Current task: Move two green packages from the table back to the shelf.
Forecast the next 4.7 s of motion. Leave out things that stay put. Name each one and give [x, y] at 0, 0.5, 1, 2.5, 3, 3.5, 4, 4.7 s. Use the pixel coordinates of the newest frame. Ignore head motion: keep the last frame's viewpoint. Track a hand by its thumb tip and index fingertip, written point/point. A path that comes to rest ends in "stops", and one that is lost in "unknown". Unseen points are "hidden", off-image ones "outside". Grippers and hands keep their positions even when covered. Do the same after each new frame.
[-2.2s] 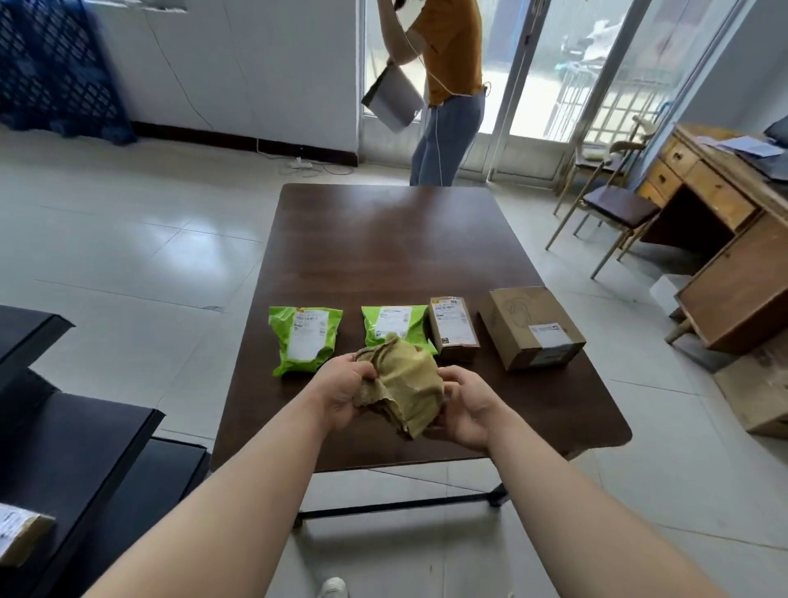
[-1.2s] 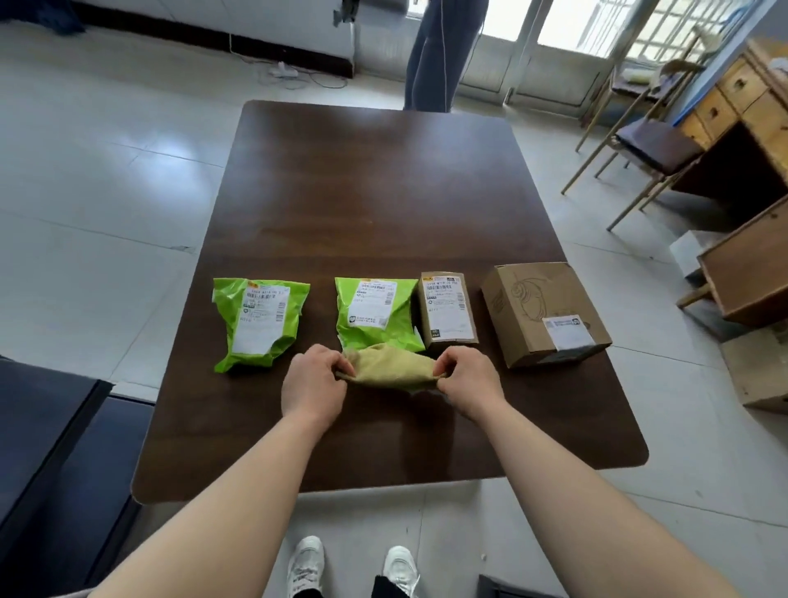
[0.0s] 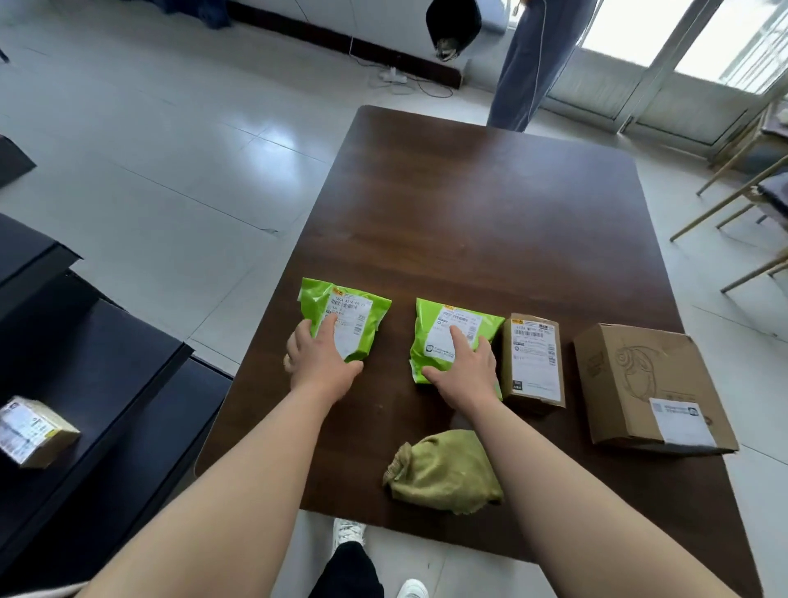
green package with white label: [341, 321] [341, 324] [330, 313] outside hidden hidden outside outside
green package with white label: [454, 342] [453, 342] [444, 329] outside outside outside outside outside
left hand: [359, 358]/[329, 311] [353, 354]/[336, 302] [329, 340]/[321, 298] outside unknown
right hand: [424, 364]/[455, 324] [423, 356]/[441, 321] [439, 348]/[437, 313] outside outside outside outside outside

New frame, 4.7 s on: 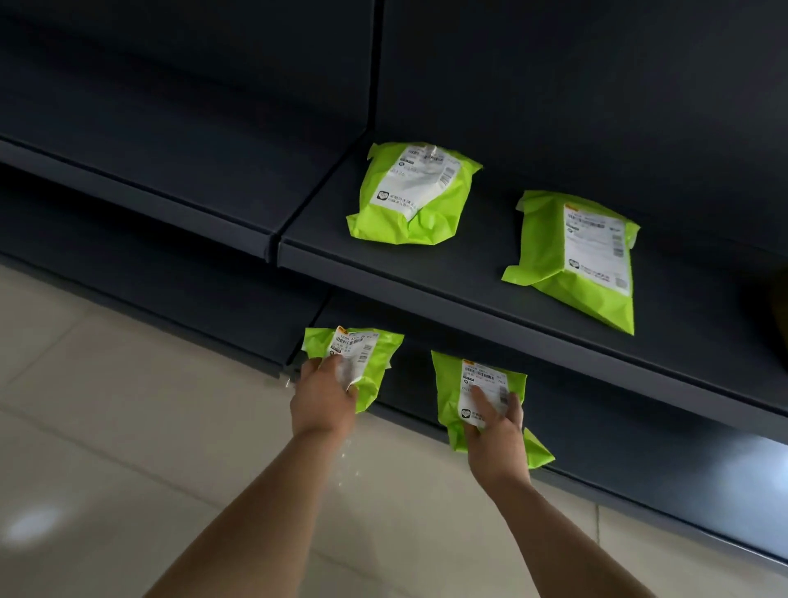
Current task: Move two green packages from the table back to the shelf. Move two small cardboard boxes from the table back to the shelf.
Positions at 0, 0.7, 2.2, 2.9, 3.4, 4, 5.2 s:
green package with white label: [352, 360] [392, 327] [384, 343] stops
green package with white label: [483, 399] [488, 359] [503, 383] stops
left hand: [352, 383]/[341, 355] [395, 341]/[385, 326] [462, 368]/[469, 376] unknown
right hand: [472, 424]/[475, 383] [474, 367]/[483, 342] [554, 404]/[532, 399] unknown

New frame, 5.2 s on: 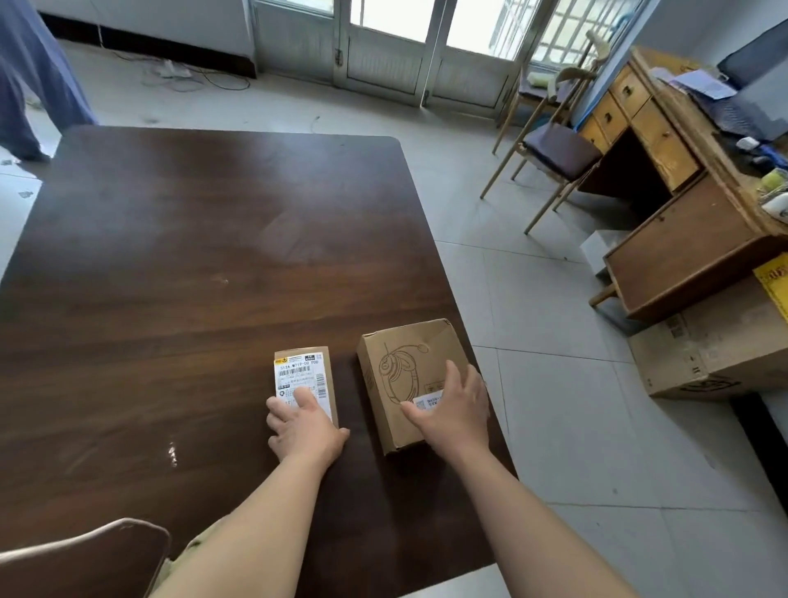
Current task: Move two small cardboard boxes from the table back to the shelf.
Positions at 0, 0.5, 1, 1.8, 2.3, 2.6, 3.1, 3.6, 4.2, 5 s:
narrow cardboard box with white label: [305, 386] [306, 377] [288, 379] outside hidden hidden hidden outside outside outside
wider cardboard box with line drawing: [416, 380] [419, 379] [400, 371] [133, 421] outside outside outside outside outside outside
left hand: [347, 425]/[303, 397] [342, 414]/[302, 391] [328, 413]/[286, 394] [26, 583]/outside unknown
right hand: [400, 399]/[450, 357] [377, 409]/[445, 352] [364, 409]/[412, 343] [81, 543]/[133, 375] outside unknown

